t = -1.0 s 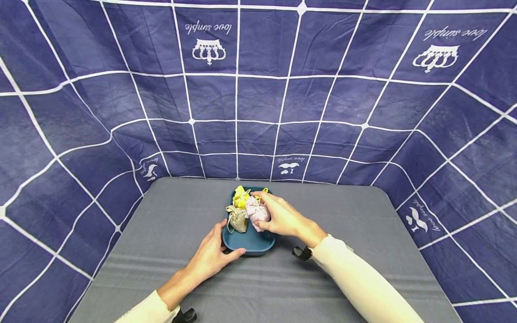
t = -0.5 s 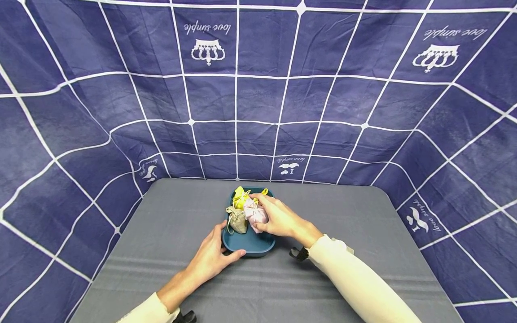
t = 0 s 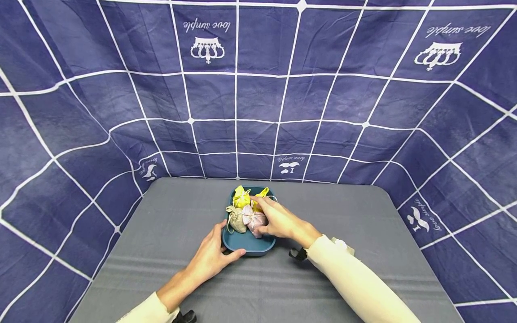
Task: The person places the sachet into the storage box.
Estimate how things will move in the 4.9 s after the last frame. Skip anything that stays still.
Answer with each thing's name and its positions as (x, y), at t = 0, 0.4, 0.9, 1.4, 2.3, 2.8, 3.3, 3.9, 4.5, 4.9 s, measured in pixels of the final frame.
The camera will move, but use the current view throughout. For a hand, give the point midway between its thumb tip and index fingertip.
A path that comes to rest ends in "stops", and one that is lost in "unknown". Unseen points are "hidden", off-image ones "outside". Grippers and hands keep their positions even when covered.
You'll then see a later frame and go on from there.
beige drawstring sachet: (343, 247) (343, 247) (343, 247) (343, 247) (341, 258) (337, 257) (337, 258) (338, 259) (327, 254) (322, 249)
right hand: (249, 215) (256, 215) (276, 220) (301, 231) (329, 261) (332, 259) (329, 260) (326, 259) (317, 252) (311, 243)

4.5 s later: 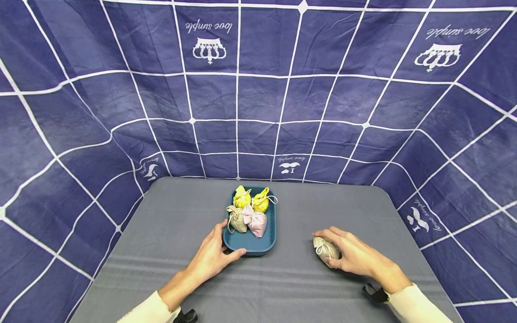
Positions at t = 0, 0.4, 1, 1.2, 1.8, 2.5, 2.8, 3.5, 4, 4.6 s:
beige drawstring sachet: (327, 250) (320, 243) (311, 233) (307, 231) (290, 228) (275, 228) (266, 226) (249, 225) (242, 225) (239, 226)
right hand: (317, 252) (311, 242) (301, 231) (297, 229) (281, 226) (263, 227) (256, 226) (238, 224) (230, 225) (227, 225)

